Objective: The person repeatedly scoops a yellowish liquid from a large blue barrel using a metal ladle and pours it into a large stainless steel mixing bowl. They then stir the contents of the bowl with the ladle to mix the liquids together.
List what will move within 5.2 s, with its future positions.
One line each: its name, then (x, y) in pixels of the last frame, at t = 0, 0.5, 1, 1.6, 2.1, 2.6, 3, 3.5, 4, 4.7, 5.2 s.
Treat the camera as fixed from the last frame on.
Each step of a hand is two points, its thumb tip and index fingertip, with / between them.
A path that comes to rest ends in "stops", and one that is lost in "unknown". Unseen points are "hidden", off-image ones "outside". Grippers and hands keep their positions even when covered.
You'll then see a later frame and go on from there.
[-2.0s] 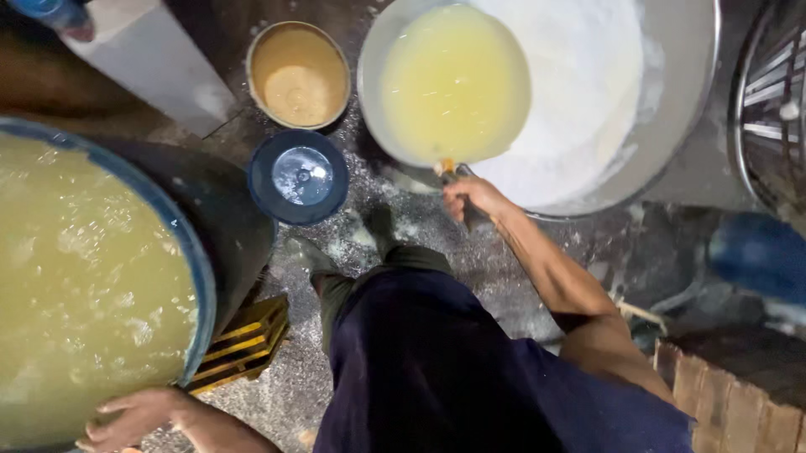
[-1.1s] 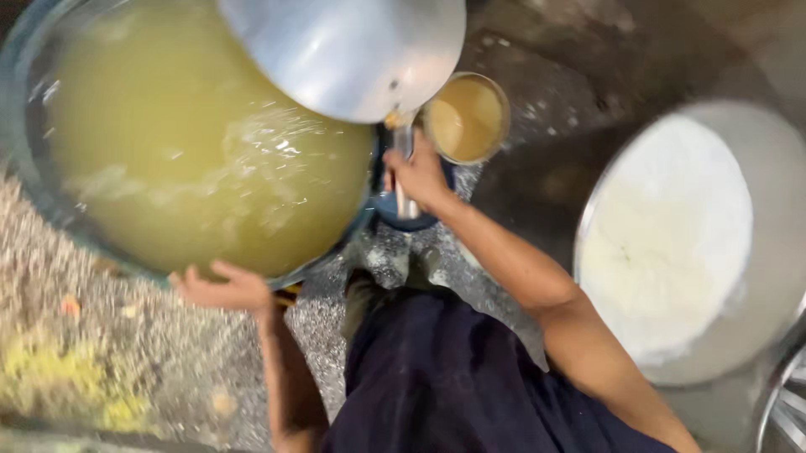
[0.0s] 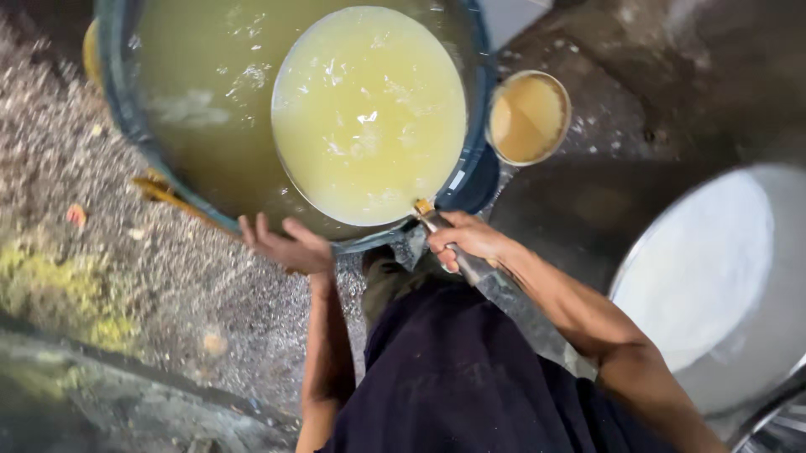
large metal ladle: (373, 123) (635, 223) (786, 287) outside (337, 101) (348, 125) (589, 177) (797, 297) (754, 298) (685, 296) (681, 269)
left hand: (286, 222)/(261, 215) (248, 198)/(221, 198) (240, 190)/(219, 193) (292, 219)/(264, 218) (300, 220)/(273, 216) (291, 229)/(268, 220) (264, 214)/(230, 221) (533, 254)/(508, 239) (543, 264)/(534, 251) (487, 299)/(473, 291) (469, 314)/(455, 309)
right hand: (433, 240)/(434, 236) (581, 306)/(580, 312) (702, 316)/(698, 306) (470, 118)/(480, 103) (402, 175)/(403, 173) (418, 232)/(418, 226) (564, 282)/(563, 283) (726, 329)/(719, 331) (709, 336)/(706, 331) (713, 280)/(718, 285) unknown

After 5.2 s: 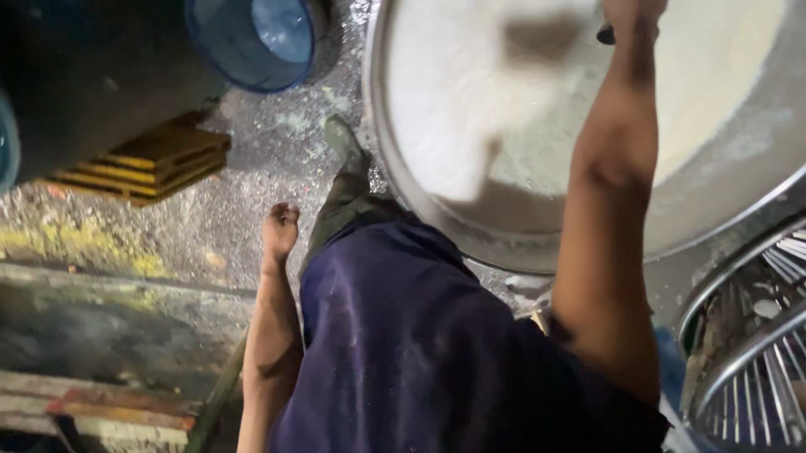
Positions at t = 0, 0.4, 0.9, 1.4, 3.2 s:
large metal ladle: (612, 45) (593, 1) (576, 72) (564, 181) hidden
left hand: (295, 206)/(287, 203) (301, 210)/(296, 209) (269, 202)/(270, 204) (246, 184)/(246, 185) (432, 71)/(409, 13)

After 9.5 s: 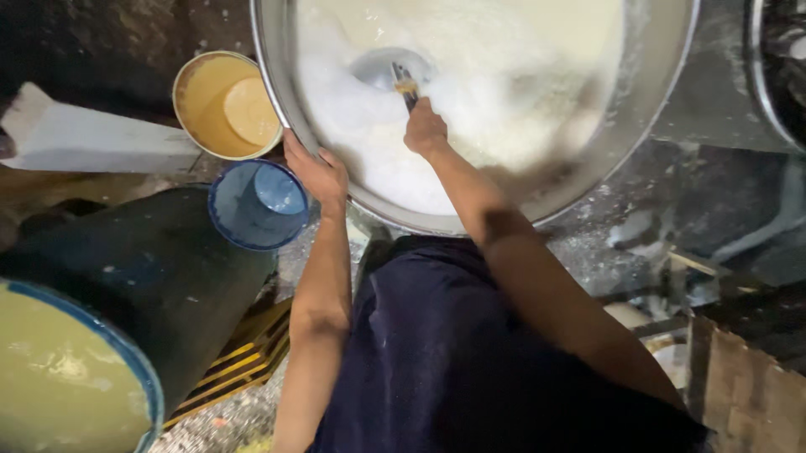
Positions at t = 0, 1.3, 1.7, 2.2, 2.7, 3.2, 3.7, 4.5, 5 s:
large metal ladle: (393, 70) (579, 202) (706, 232) (589, 29) (552, 99) (518, 55) (432, 16) (359, 107) (398, 162)
right hand: (415, 128)/(424, 108) (672, 259)/(672, 253) outside (596, 114)/(622, 103) (532, 136)/(545, 139) (496, 113)/(499, 113) (441, 79)/(452, 75) (399, 149)/(409, 132) (430, 201)/(445, 175)

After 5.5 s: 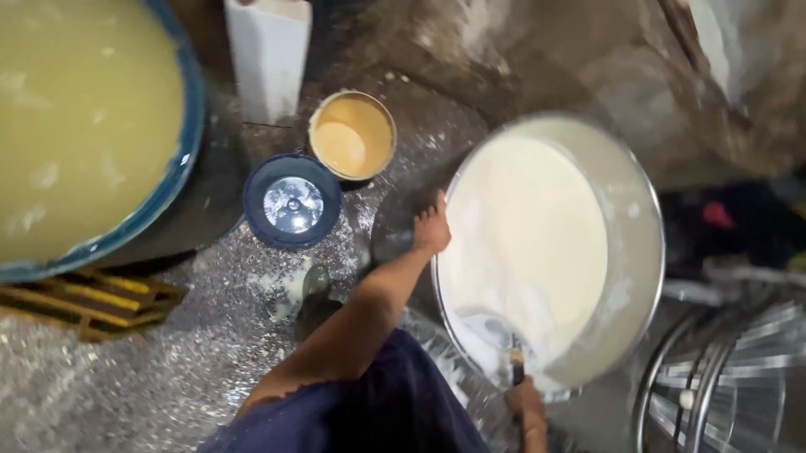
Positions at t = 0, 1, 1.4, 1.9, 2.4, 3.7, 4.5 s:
large metal ladle: (494, 340) outside (591, 362) (545, 337) (522, 333) (480, 209) (484, 303)
left hand: (442, 225)/(437, 190) (433, 219)/(430, 184) (430, 210)/(429, 187) (434, 212)/(430, 192) (438, 211)/(436, 193) (430, 209)/(426, 186) (431, 205)/(427, 184)
right hand: (509, 387)/(521, 377) outside (598, 376)/(605, 376) (513, 324)/(513, 334) (489, 320)/(486, 323) (471, 241)/(472, 242) (482, 344)/(488, 340)

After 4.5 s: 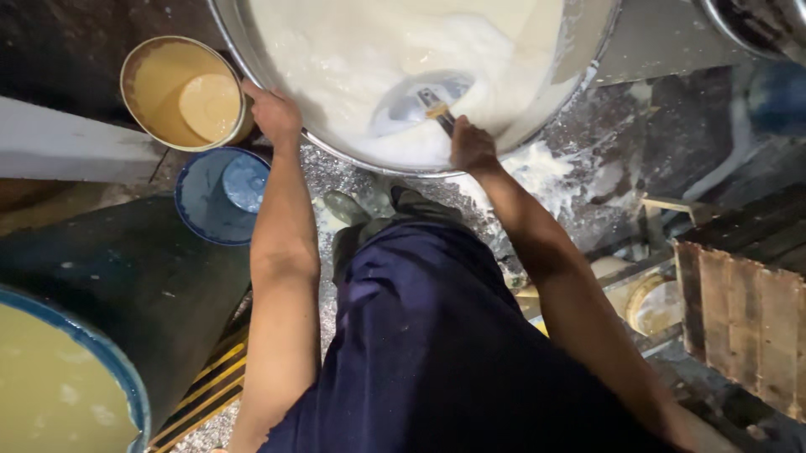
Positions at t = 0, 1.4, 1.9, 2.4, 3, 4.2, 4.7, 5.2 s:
large metal ladle: (422, 103) (563, 45) (532, 9) (515, 56) (446, 18) (369, 67) (455, 110) (528, 121)
right hand: (457, 139)/(460, 129) (711, 113)/(726, 105) (506, 58)/(527, 53) (474, 94)/(472, 102) (428, 64)/(433, 75) (400, 116)/(408, 99) (486, 147)/(493, 135) (594, 164)/(593, 149)

